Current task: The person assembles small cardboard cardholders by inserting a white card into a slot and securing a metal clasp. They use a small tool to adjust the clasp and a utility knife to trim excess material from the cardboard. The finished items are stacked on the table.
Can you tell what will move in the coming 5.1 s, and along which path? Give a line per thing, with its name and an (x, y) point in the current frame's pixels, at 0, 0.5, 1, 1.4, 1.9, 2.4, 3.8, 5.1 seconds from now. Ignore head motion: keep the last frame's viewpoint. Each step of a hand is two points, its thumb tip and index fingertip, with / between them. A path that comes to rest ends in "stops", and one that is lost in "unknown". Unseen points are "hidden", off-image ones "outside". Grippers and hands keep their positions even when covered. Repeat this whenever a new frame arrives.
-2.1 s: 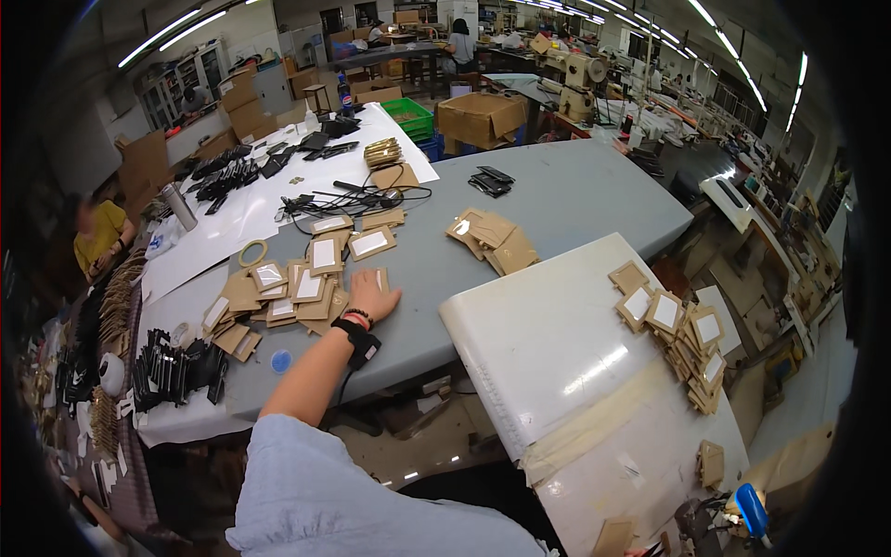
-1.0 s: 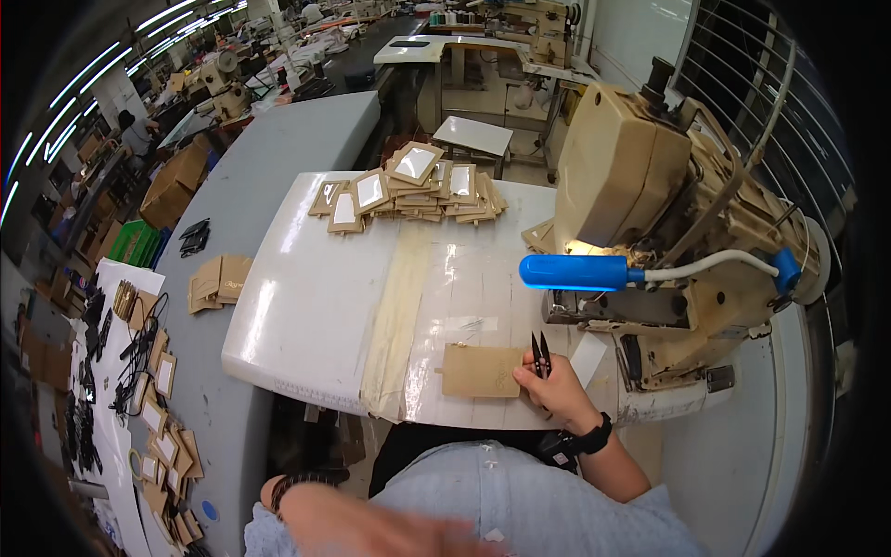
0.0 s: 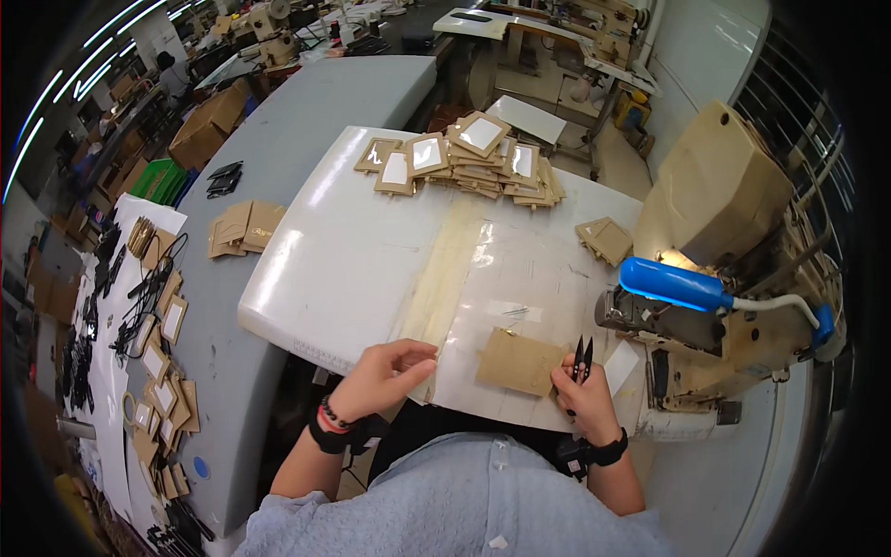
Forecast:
tan cardholder with white card and zipper: (521, 362) (502, 369) (504, 376) (461, 376) hidden hidden (504, 375) (501, 366)
left hand: (433, 370)/(438, 359) (447, 374)/(451, 365) (457, 378)/(459, 371) (437, 372)/(440, 361) (471, 356)/(464, 351) (460, 362)/(461, 343) (447, 378)/(456, 366) (444, 370)/(458, 356)
right hand: (555, 372)/(558, 372) (541, 385)/(546, 372) (542, 379)/(551, 363) (512, 372)/(524, 355) (519, 370)/(531, 360) (528, 370)/(537, 363) (570, 364)/(548, 368) (553, 380)/(557, 343)

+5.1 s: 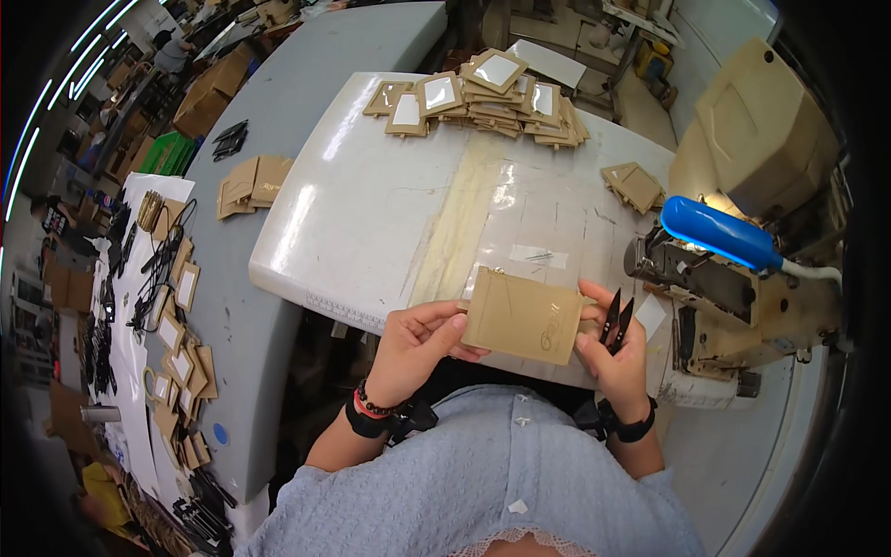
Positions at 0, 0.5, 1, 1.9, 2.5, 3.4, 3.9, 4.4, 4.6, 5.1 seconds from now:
tan cardholder with white card and zipper: (522, 316) (538, 331) (552, 311) (554, 314) (563, 318) (525, 335) (523, 350) (513, 335) (509, 338) (468, 341)
black thread snips: (615, 324) (621, 325) (624, 321) (618, 330) (625, 334) (581, 345) (559, 329) (552, 320) (539, 330) (671, 376)
left hand: (461, 320)/(477, 304) (467, 326)/(488, 335) (491, 340)/(502, 338) (493, 342)/(500, 345) (502, 346)/(508, 345) (509, 334)/(502, 307) (520, 354)/(519, 322) (519, 354)/(519, 322) (511, 349)/(509, 320) (471, 308)/(479, 285)
right hand: (577, 333)/(582, 292) (579, 333)/(583, 342) (591, 322)/(598, 339) (588, 330)/(592, 356) (595, 335)/(595, 358) (545, 349)/(553, 342) (548, 333)/(556, 321) (546, 330)/(559, 318) (544, 344)/(554, 330) (656, 391)/(661, 383)

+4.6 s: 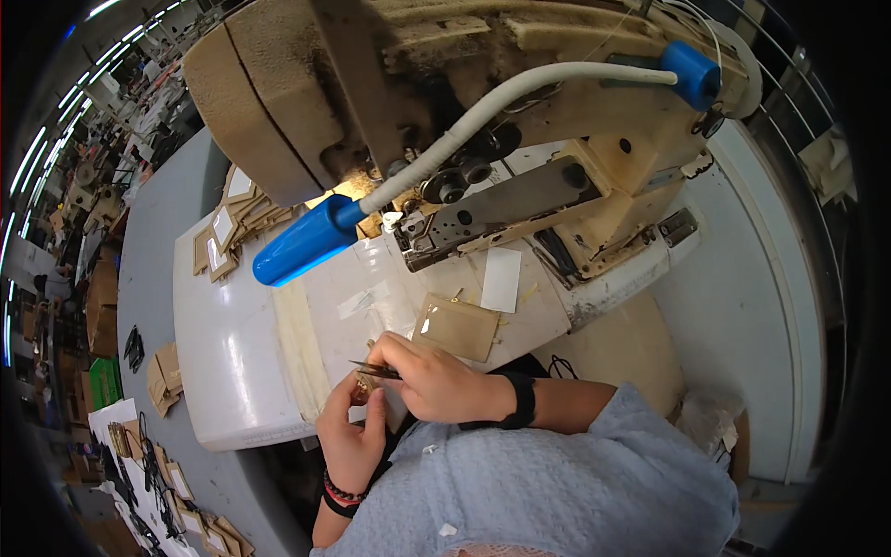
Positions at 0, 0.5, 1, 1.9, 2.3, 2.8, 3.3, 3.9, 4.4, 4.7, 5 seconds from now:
tan cardholder with white card and zipper: (376, 386) (351, 406) (390, 401) (374, 411) (385, 410) (408, 412) (401, 409) (329, 363) stops
black thread snips: (377, 370) (567, 301) (570, 289) (413, 324) (394, 320) stops
wooden-handled awl: hidden hidden hidden hidden hidden hidden (549, 285) (351, 323) (335, 296) (346, 300) (355, 283)
left hand: (377, 395)/(360, 374) (321, 388)/(323, 363) (372, 394)/(363, 357) (359, 404)/(346, 372) (370, 402)/(360, 373) (392, 406)/(385, 376) (389, 402)/(383, 373) (323, 374)/(290, 351) (436, 388)/(450, 341) (425, 392)/(451, 339) (393, 373)/(394, 347)
right hand: (393, 377)/(386, 364) (569, 320)/(569, 309) (567, 313)/(577, 289) (453, 339)/(438, 309) (548, 274)/(549, 256) (518, 254)/(509, 245) (546, 280)/(533, 268) (358, 340)/(349, 330) (336, 336)/(339, 319) (343, 316)/(345, 306) (355, 285)/(350, 279)

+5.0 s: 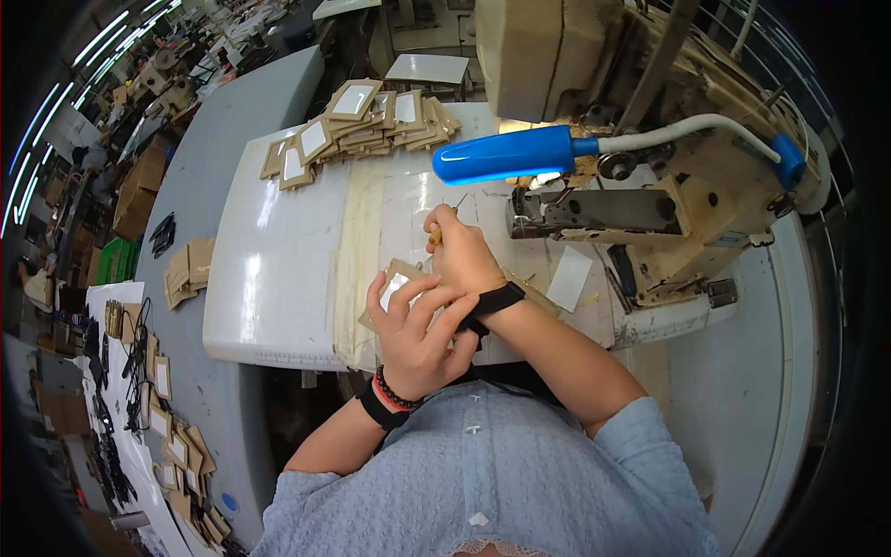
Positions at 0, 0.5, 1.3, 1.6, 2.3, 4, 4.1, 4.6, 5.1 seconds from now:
wooden-handled awl: (437, 234) (435, 228) (415, 244) (431, 237) (438, 235) (469, 229) (491, 230) (501, 257) (516, 303)
left hand: (456, 328)/(473, 300) (477, 348)/(487, 331) (473, 343)/(497, 317) (484, 354)/(515, 326) (483, 360)/(474, 343) (475, 352)/(458, 333) (485, 356)/(469, 337) (503, 369)/(489, 340) (397, 327)/(365, 297)
right hand: (436, 236)/(433, 229) (411, 222)/(403, 228) (421, 275)/(430, 263) (424, 274)/(431, 263) (427, 233)/(421, 234) (440, 221)/(433, 212) (464, 217)/(455, 208) (487, 250)/(472, 235) (527, 296)/(489, 302)

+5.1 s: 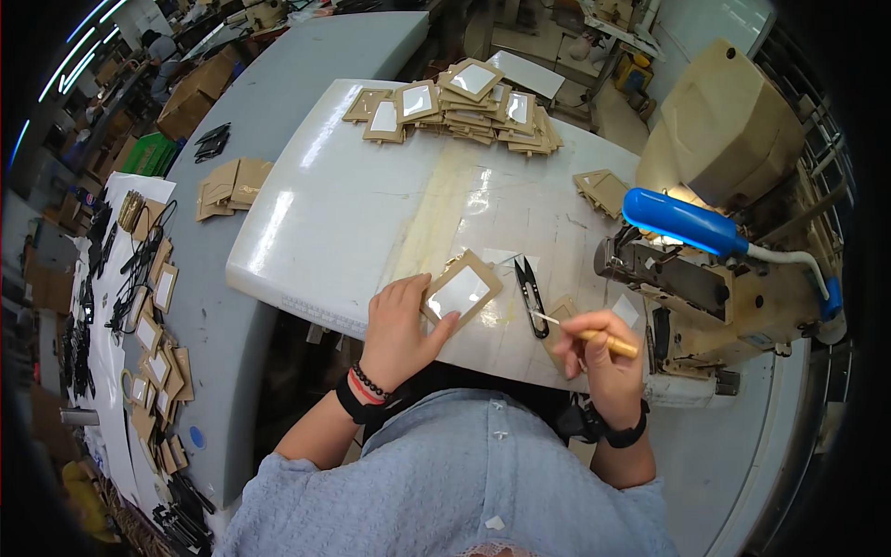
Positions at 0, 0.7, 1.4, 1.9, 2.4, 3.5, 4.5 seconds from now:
tan cardholder with white card and zipper: (461, 292) (476, 318) (482, 350) (477, 358) (478, 361) (483, 378) (485, 393)
wooden-handled awl: (596, 337) (581, 367) (574, 367) (565, 351) (568, 351) (563, 339) (557, 340)
left hand: (452, 318)/(431, 278) (484, 329)/(465, 298) (482, 362)/(477, 321) (456, 333)/(479, 325) (453, 332)/(477, 328) (467, 352)/(486, 342) (475, 367)/(491, 354)
right hand: (614, 335)/(566, 327) (591, 371)/(568, 351) (567, 372)/(563, 349) (566, 359)/(565, 343) (572, 357)/(570, 345) (577, 349)/(563, 335) (560, 353)/(541, 344)

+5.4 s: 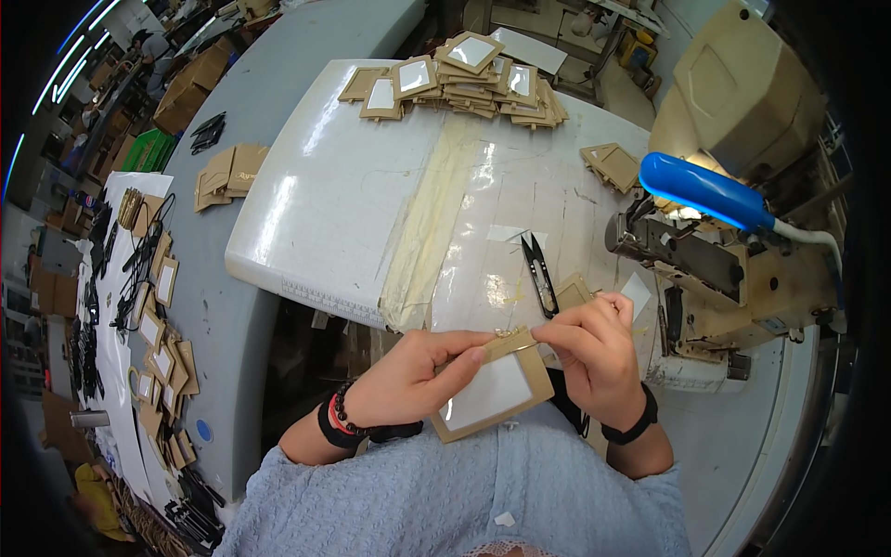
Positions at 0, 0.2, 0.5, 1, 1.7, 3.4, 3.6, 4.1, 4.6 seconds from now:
tan cardholder with white card and zipper: (490, 386) (488, 389) (488, 396) (484, 380) (538, 348) (538, 310) (537, 309) (532, 305) (528, 303)
wooden-handled awl: (540, 341) (537, 349) (541, 356) (574, 321) (577, 316) (599, 369) stops
left hand: (481, 357)/(500, 342) (478, 361)/(499, 343) (479, 366)/(503, 345) (471, 350)/(492, 336) (506, 333)/(523, 325) (493, 352)/(493, 277) (491, 352)/(494, 278) (488, 354)/(496, 283) (486, 350)/(489, 280)
right hand: (563, 338)/(547, 334) (552, 345)/(542, 342) (543, 357)/(531, 352) (582, 330)/(576, 324) (553, 308)/(554, 290) (565, 358)/(549, 362) (558, 359)/(544, 365) stops

